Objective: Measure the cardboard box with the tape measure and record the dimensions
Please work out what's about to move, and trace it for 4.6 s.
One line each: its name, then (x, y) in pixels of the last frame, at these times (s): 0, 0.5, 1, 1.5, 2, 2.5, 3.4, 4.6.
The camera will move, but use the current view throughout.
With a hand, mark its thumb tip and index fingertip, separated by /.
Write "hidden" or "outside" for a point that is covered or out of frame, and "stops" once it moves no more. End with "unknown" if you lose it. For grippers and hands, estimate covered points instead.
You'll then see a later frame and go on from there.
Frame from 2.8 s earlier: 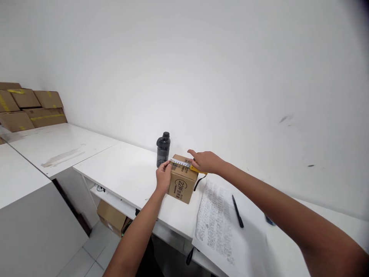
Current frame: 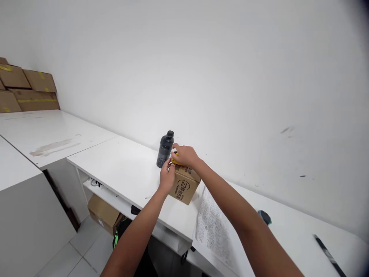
small cardboard box with yellow tape: (185, 184) (188, 183) (191, 182) (192, 182) (194, 176) (194, 177) (191, 182) (190, 182)
yellow tape measure: (178, 160) (181, 161) (186, 160) hidden hidden hidden (185, 158) (194, 170)
right hand: (173, 153)/(174, 148) (180, 149)/(184, 147) (189, 147)/(190, 146) (188, 148)/(189, 147) (186, 147)/(190, 141) (184, 151)/(184, 149) (183, 154)/(183, 151) (191, 159)/(192, 157)

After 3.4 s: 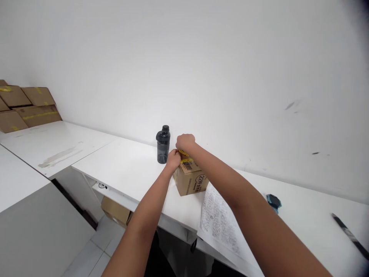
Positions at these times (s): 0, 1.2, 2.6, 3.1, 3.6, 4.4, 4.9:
small cardboard box with yellow tape: (190, 175) (190, 175) hidden (170, 186) stops
yellow tape measure: (182, 152) (191, 163) (172, 158) (157, 165) (175, 168) (198, 173) (179, 168)
right hand: (180, 148)/(180, 145) (187, 153)/(189, 150) (166, 147)/(170, 150) (148, 160)/(154, 160) (168, 163)/(174, 164) (192, 170)/(197, 172) (173, 163)/(177, 163)

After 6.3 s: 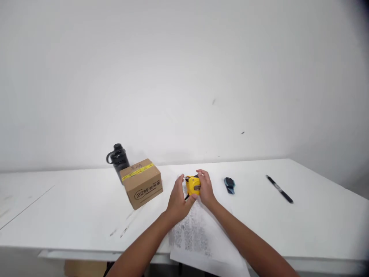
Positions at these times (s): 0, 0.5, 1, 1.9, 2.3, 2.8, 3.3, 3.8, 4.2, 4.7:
yellow tape measure: (194, 185) (187, 183) stops
slim black pen: hidden (209, 196) (225, 195) (220, 193) stops
left hand: (191, 196)/(182, 177) (187, 182)/(177, 176) stops
right hand: (199, 173)/(196, 174) (204, 182)/(206, 175) (206, 185)/(208, 193) (204, 189)/(207, 198) (205, 188)/(208, 197) (206, 188)/(210, 198) (205, 189)/(209, 199) (207, 188)/(211, 198) stops

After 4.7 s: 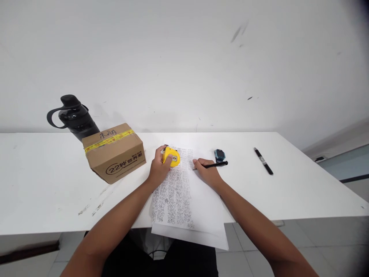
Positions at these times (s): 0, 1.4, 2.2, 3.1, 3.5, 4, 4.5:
small cardboard box with yellow tape: (114, 154) (114, 154) (114, 154) (114, 154) (114, 154) (115, 169) (109, 201)
yellow tape measure: (171, 157) (172, 159) (172, 159) (171, 158) (183, 172) (202, 157) (111, 164)
slim black pen: (211, 165) (210, 166) (209, 171) (190, 151) stops
left hand: (171, 154)/(166, 147) (170, 156)/(162, 148) (172, 157)/(164, 151) (173, 160)/(161, 146) (183, 185)/(176, 160) (118, 186)/(112, 147) (66, 195)/(65, 177)
right hand: (194, 161)/(198, 171) (193, 160)/(195, 168) (196, 157)/(197, 156) (188, 164)/(188, 153) (182, 181)/(182, 163) (197, 164)/(202, 151) (110, 172)/(101, 139)

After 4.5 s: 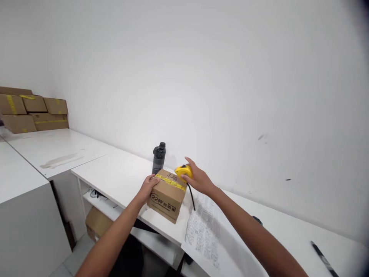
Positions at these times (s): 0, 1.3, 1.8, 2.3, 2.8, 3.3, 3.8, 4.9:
small cardboard box with yellow tape: (168, 195) (164, 192) (164, 192) (166, 196) (166, 194) (167, 186) (167, 186) (161, 205)
yellow tape measure: (184, 172) (192, 183) (159, 171) (168, 168) (162, 170) (192, 195) (187, 181) (165, 173)
left hand: (160, 177)/(155, 171) (157, 176)/(158, 172) (157, 177)/(158, 172) (158, 183)/(149, 174) (162, 177)/(165, 174) (163, 178)/(165, 174) (159, 175)/(161, 172) (140, 199)/(141, 194)
right hand: (183, 175)/(184, 160) (189, 187)/(185, 168) (156, 173)/(155, 160) (165, 167)/(167, 161) (160, 172)/(160, 159) (188, 196)/(189, 181) (181, 181)/(184, 166) (160, 166)/(162, 157)

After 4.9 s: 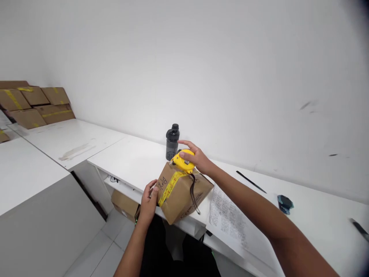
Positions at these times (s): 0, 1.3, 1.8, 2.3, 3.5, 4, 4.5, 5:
small cardboard box with yellow tape: (182, 192) (188, 189) (188, 188) (191, 188) (185, 160) stops
yellow tape measure: (184, 161) (221, 179) (204, 173) (184, 166) (227, 182) (232, 182) stops
slim black pen: (251, 182) (251, 182) (251, 182) (251, 182) (250, 174) (271, 197) (269, 193) (267, 194)
left hand: (158, 187)/(158, 181) (178, 186)/(170, 169) (178, 184)/(170, 168) (181, 181)/(168, 166) (229, 180)/(225, 179) (235, 188)/(234, 178) (235, 192)/(236, 178) (234, 190)/(232, 175)
right hand: (179, 154)/(178, 143) (213, 182)/(208, 160) (198, 178)/(193, 156) (180, 170)/(177, 150) (256, 180)/(255, 180) (259, 182)/(252, 188) (253, 185)/(257, 195) (251, 185)/(256, 196)

